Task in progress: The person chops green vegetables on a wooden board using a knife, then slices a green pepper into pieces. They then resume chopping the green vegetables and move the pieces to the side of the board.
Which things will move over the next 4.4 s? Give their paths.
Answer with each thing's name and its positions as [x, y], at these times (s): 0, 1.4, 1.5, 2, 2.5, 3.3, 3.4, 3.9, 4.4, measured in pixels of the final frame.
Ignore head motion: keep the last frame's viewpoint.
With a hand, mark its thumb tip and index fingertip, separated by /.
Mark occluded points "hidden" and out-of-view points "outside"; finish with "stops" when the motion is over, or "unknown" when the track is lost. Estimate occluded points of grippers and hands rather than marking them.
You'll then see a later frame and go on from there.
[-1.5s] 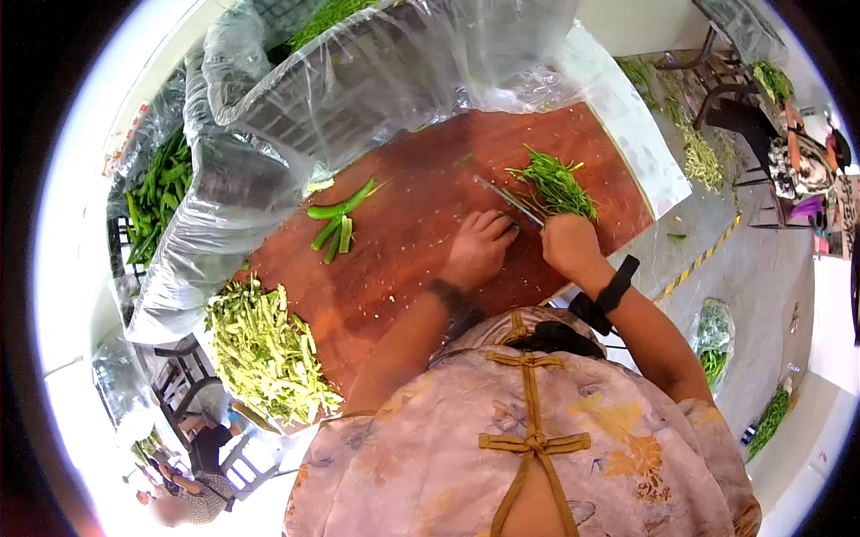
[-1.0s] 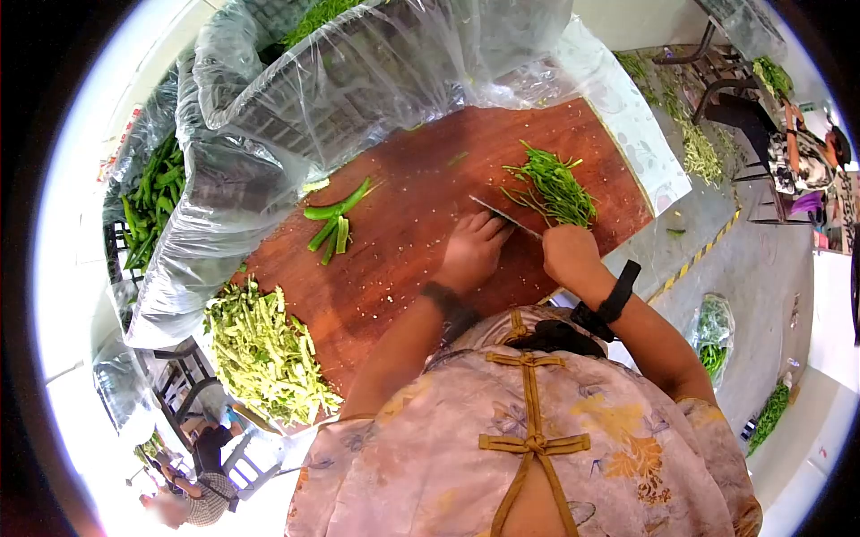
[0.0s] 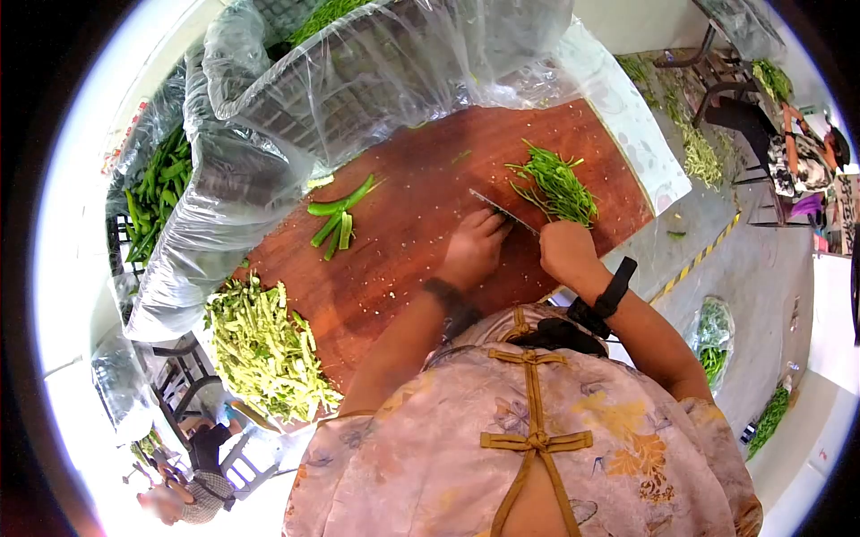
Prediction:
steel kitchen knife: [508, 213] [485, 199] [479, 190] [500, 211] [470, 190] [478, 201] [469, 191] [491, 212] [470, 187]
right hand: [548, 243]/[553, 246] [524, 230]/[527, 231] [514, 219]/[519, 219] [536, 241]/[542, 245] [510, 218]/[514, 217] [517, 229]/[520, 229] [510, 217]/[513, 217] [535, 244]/[537, 242] [506, 214]/[511, 215]

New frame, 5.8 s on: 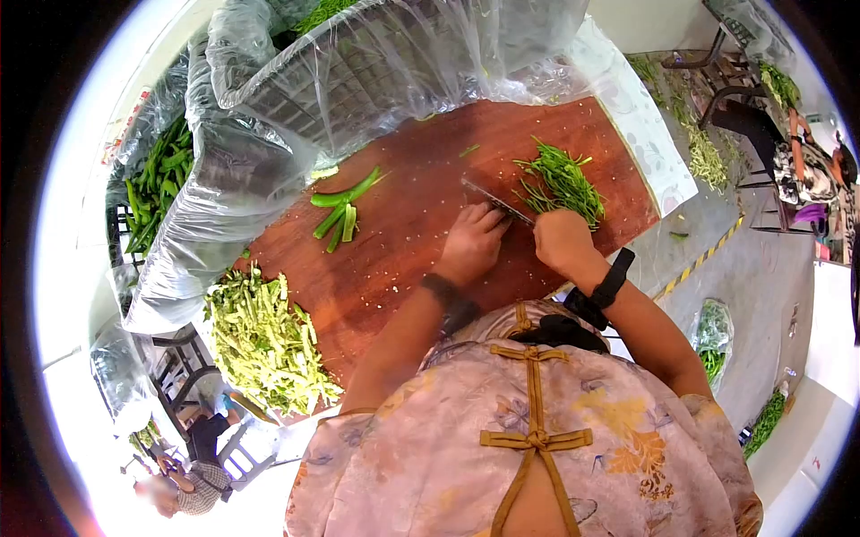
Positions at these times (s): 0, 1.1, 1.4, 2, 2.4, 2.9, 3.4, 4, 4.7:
steel kitchen knife: [501, 204] [497, 201] [471, 184] [482, 183] [502, 200] [503, 204] [463, 181] [500, 216] [533, 219]
left hand: [497, 234]/[508, 215] [495, 232]/[508, 215] [498, 234]/[506, 225] [482, 227]/[493, 212] [484, 227]/[493, 210] [485, 227]/[492, 213] [483, 227]/[492, 212] [424, 214]/[430, 203] [363, 230]/[357, 222]
right hand: [538, 229]/[545, 233] [537, 226]/[543, 230] [512, 209]/[517, 209] [516, 211]/[525, 210] [540, 224]/[550, 227] [539, 230]/[551, 230] [504, 207]/[510, 206] [531, 243]/[543, 243] [564, 248]/[571, 253]

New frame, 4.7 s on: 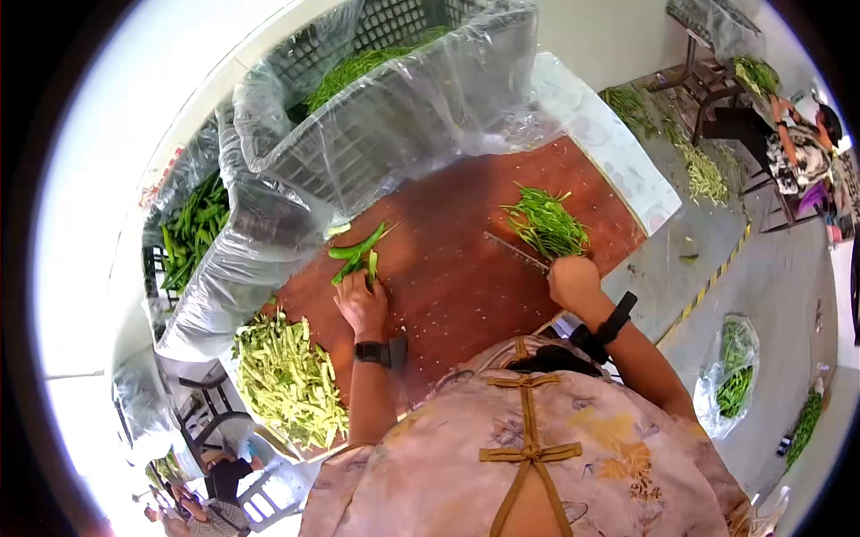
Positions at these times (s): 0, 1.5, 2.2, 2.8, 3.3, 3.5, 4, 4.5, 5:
steel kitchen knife: [520, 255] [541, 243] [503, 244] [483, 224] [497, 238] [491, 235] [498, 233] [478, 222] [501, 237]
green pepper piece: [372, 267] [498, 237] [506, 249] [501, 241] [502, 245] [500, 244] [500, 243] [496, 239] [503, 245]
left hand: [373, 276]/[367, 269] [488, 252]/[493, 234] [496, 261]/[505, 246] stops
right hand: [551, 278]/[559, 281] [572, 277]/[574, 277] [541, 267]/[543, 266] [517, 244]/[520, 246] [533, 258]/[537, 261] [527, 258]/[531, 259] [531, 253]/[537, 258] [512, 242]/[516, 243] [531, 258]/[539, 263]

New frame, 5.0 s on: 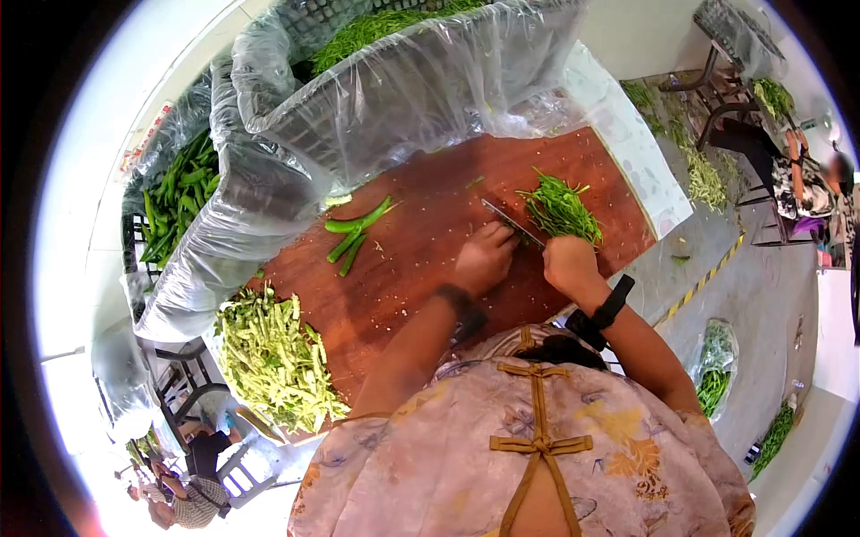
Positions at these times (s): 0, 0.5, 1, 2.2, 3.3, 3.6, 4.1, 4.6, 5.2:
steel kitchen knife: [517, 226] [496, 205] [515, 227] [511, 222] [503, 220] [493, 195] [508, 226] [483, 206] [506, 227]
right hand: [548, 250]/[554, 257] [529, 234]/[532, 234] [546, 253]/[552, 260] [541, 252]/[547, 255] [537, 251]/[542, 253] [521, 226]/[526, 227] [541, 254]/[547, 258] [516, 233]/[521, 231] [539, 255]/[545, 257]

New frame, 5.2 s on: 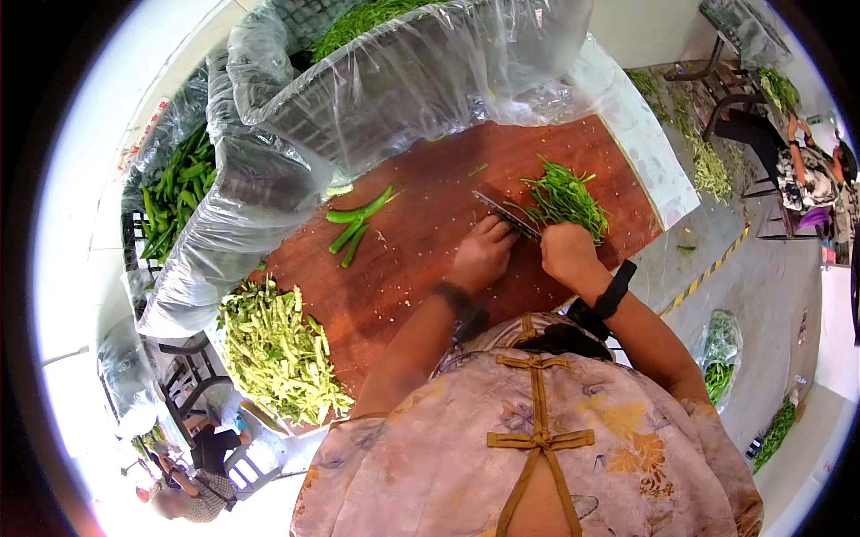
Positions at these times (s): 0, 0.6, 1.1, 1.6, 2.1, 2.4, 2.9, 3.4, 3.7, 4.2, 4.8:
steel kitchen knife: [511, 216] [494, 193] [513, 210] [520, 223] [494, 192] [509, 213] [491, 205] [509, 206] [509, 219] [490, 199] [521, 229]
left hand: [507, 244]/[519, 227] [502, 246]/[512, 230] [497, 242]/[507, 226] [497, 241]/[506, 225] [497, 242]/[507, 226] [498, 243]/[507, 227] [498, 243]/[507, 230] [493, 238]/[501, 223] [492, 239]/[501, 225] [491, 238]/[500, 223] [428, 230]/[429, 218]
right hand: [544, 244]/[551, 247] [524, 223]/[530, 223] [546, 239]/[554, 241] [551, 251]/[558, 256] [527, 223]/[532, 222] [543, 243]/[549, 247] [526, 230]/[530, 228] [535, 237]/[545, 237] [542, 246]/[549, 250] [525, 231]/[530, 230] [551, 257]/[558, 258]

